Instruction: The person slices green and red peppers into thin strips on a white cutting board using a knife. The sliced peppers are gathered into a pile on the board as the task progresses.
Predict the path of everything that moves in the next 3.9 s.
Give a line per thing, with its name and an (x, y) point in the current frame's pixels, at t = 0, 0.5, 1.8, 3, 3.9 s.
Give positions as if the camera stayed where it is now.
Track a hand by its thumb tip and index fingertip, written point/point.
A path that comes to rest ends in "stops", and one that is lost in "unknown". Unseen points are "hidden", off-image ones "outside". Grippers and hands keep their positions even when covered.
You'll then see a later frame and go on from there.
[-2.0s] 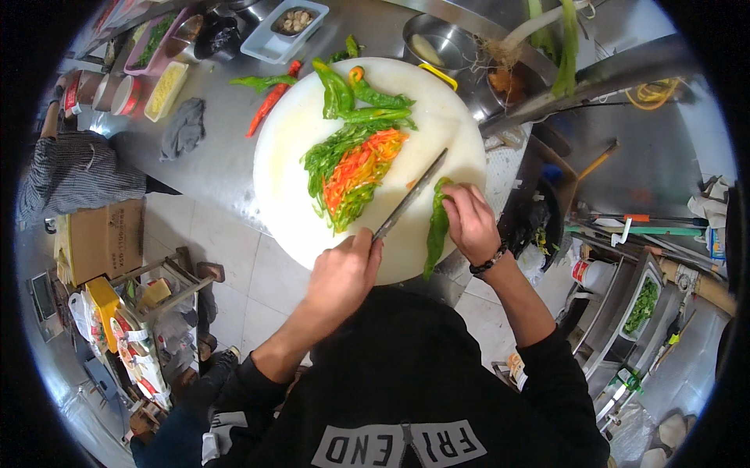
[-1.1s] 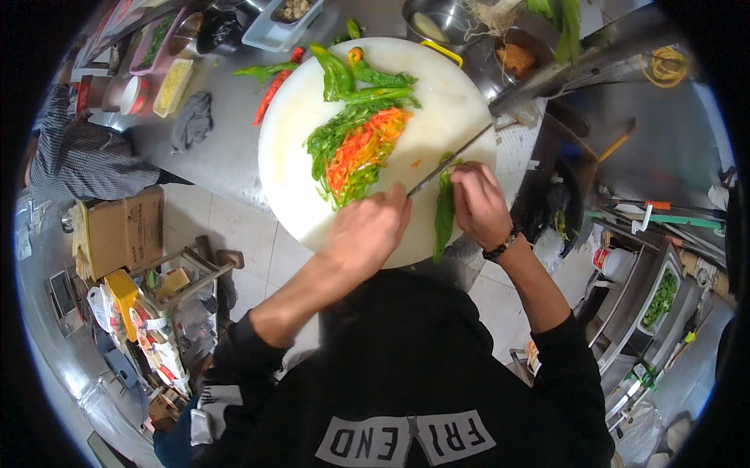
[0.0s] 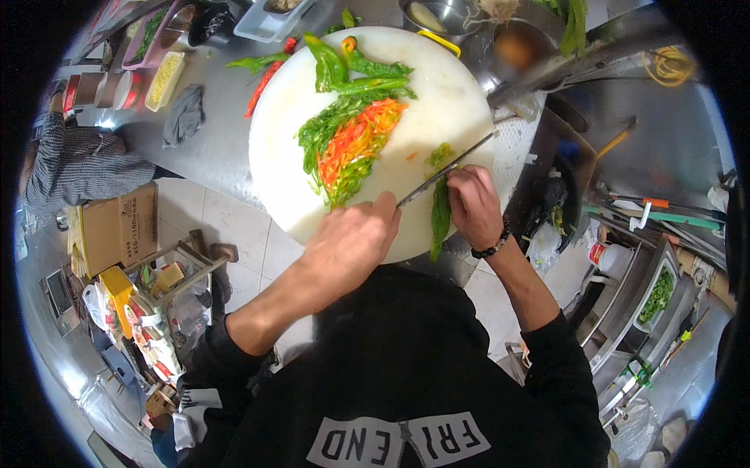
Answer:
cleaver knife: (445, 170) (451, 167) (450, 173) (454, 179) (441, 200)
long green pepper: (441, 213) (439, 218) (437, 220) (432, 228) (429, 234)
left hand: (398, 217)/(379, 217) (409, 216)/(391, 217) (404, 216)/(386, 216) (408, 227)/(391, 228) (395, 249)/(379, 250)
right hand: (453, 189)/(450, 179) (452, 193)/(451, 183) (452, 206)/(446, 190) (445, 216)/(441, 203) (441, 223)/(440, 210)

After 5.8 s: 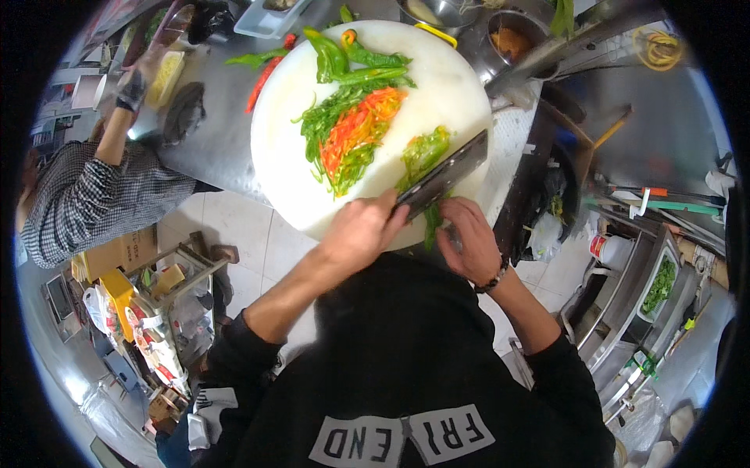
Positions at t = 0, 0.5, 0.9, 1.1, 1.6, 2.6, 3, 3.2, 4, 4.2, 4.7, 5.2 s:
cleaver knife: (443, 175) (420, 174) (444, 175) (432, 195) (445, 180) (424, 186) (404, 185) (412, 187) (431, 180) (432, 179) (429, 181) (441, 180)
long green pepper: (431, 223) (428, 207) (425, 214) (426, 219) (426, 220) (429, 220) (436, 187) (438, 186) (433, 196) (435, 197) (433, 204) (434, 206)
left hand: (400, 211)/(385, 209) (379, 229)/(365, 232) (397, 226)/(384, 228) (391, 237)/(377, 237) (401, 234)/(387, 236) (387, 227)/(372, 229) (376, 235)/(365, 239) (381, 244)/(368, 246) (400, 235)/(386, 238) (399, 232)/(385, 234) (394, 233)/(379, 236) (407, 234)/(393, 236)
right hand: (443, 227)/(442, 210) (434, 216)/(432, 202) (433, 215)/(429, 204) (434, 219)/(430, 209) (437, 219)/(433, 210) (434, 231)/(434, 219) (438, 198)/(439, 193) (443, 200)/(438, 191) (444, 202)/(439, 199) (444, 201)/(441, 199) (446, 206)/(439, 201) (447, 216)/(439, 207)

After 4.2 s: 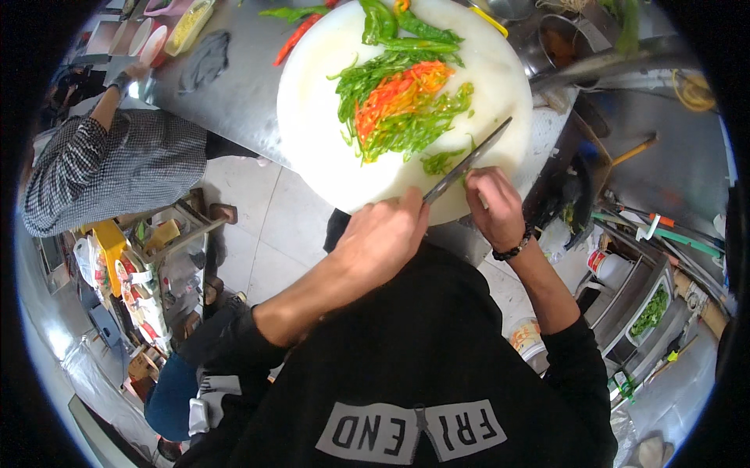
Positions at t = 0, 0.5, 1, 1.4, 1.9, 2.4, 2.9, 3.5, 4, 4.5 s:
cleaver knife: (468, 160) (465, 162) (477, 163) (476, 162) (436, 145) (423, 141) (443, 143) (414, 139) (442, 146) (465, 149)
slim green pepper piece: (421, 44) (421, 44) (421, 44) (421, 44) (421, 44) (405, 50) (438, 97) (476, 166) (480, 176) (480, 168)
left hand: (426, 209)/(410, 209) (420, 210)/(403, 211) (433, 213)/(418, 213) (434, 212)/(419, 211) (403, 197)/(387, 201) (384, 193)/(374, 191) (402, 199)/(402, 190) (377, 191)/(363, 196) (402, 199)/(388, 198) (417, 199)/(403, 198)
right hand: (472, 186)/(472, 183) (473, 192)/(469, 185) (471, 202)/(466, 190) (468, 202)/(465, 193) (489, 169)/(487, 163) (442, 56)/(413, 43) (497, 53)/(485, 30) (482, 184)/(502, 181) (480, 181)/(478, 167) (489, 177)/(486, 156)

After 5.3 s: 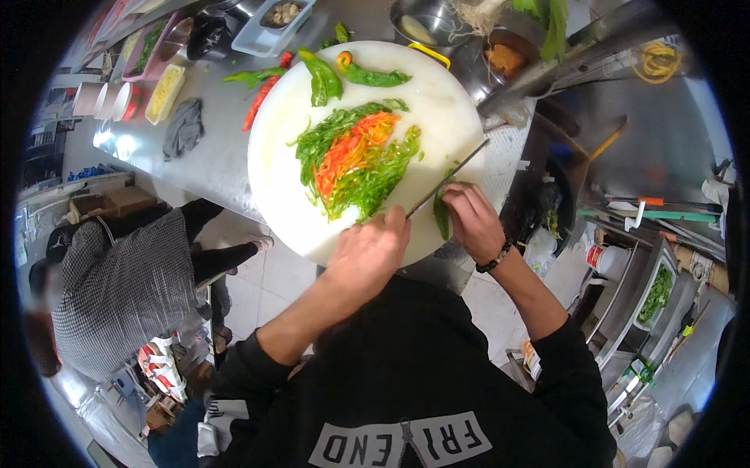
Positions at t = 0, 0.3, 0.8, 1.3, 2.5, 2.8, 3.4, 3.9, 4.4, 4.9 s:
cleaver knife: (448, 179) (448, 177) (445, 191) (436, 200) (439, 200) (434, 193) (452, 187) (454, 178) (458, 168) (464, 173)
left hand: (401, 232)/(387, 235) (405, 227)/(390, 229) (399, 238)/(383, 238) (396, 244)/(381, 244) (404, 245)/(387, 246) (400, 244)/(388, 242) (412, 248)/(410, 239) (424, 238)/(418, 234) (429, 221)/(423, 218) (425, 230)/(420, 222)
right hand: (453, 212)/(446, 198) (453, 207)/(448, 199) (454, 212)/(448, 199) (450, 212)/(447, 202) (446, 223)/(444, 214) (442, 216)/(439, 206) (454, 206)/(453, 192) stops

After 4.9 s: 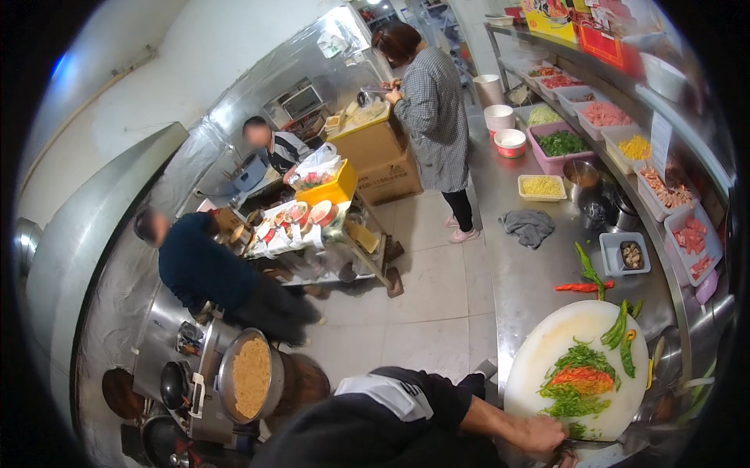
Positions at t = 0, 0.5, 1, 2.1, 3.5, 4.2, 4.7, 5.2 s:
cleaver knife: (592, 443) (584, 440) (584, 443) (575, 417) (570, 431) (566, 408) (570, 410) (581, 429)
wide green pepper piece: (615, 328) (615, 328) (615, 328) (615, 328) (611, 335) (583, 431) (572, 441) (566, 444)
left hand: (545, 447)/(547, 442) (550, 441)/(545, 436) (547, 445)/(542, 441) (540, 417)/(540, 410) (522, 427)/(529, 421) (536, 410)/(535, 402) (538, 411)/(531, 404) (547, 422)/(544, 416)
right hand: (553, 455)/(560, 449) (552, 454)/(559, 449) (555, 453)/(559, 448) (620, 420)/(627, 414) (620, 335)/(611, 320) (581, 433)/(597, 433) (567, 441)/(580, 440) (568, 446)/(576, 439)

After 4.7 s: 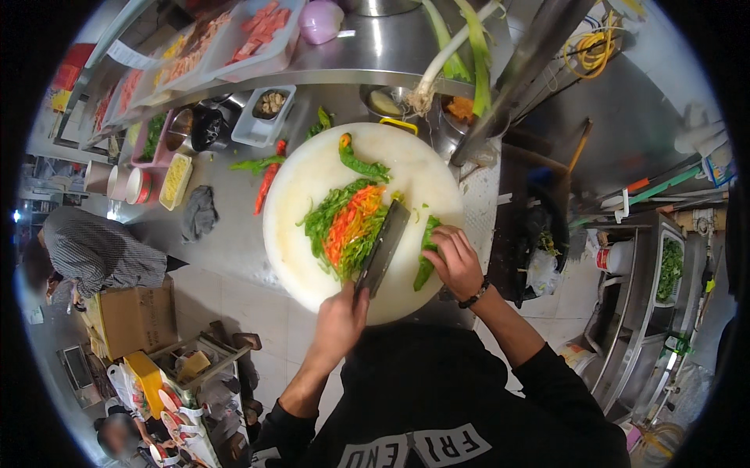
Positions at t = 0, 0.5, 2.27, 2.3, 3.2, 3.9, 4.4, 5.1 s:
cleaver knife: (383, 248) (415, 240) (429, 228) (433, 225) (440, 219) (429, 245) (434, 233) (432, 244)
wide green pepper piece: (427, 253) (426, 260) (428, 260) (428, 262) (428, 267) (426, 272) stops
left hand: (366, 291)/(355, 297) (381, 287)/(370, 291) (398, 269)/(386, 270) (401, 267)/(389, 268) (407, 264)/(393, 265) (398, 284)/(384, 285) (401, 279)/(389, 279) (403, 287)/(388, 288)
right hand: (427, 252)/(433, 238) (435, 250)/(430, 240) (440, 255)/(436, 247) (440, 255)/(436, 247) (441, 256)/(439, 249) (439, 264)/(438, 257) (438, 264)/(436, 259) (437, 269)/(434, 262)

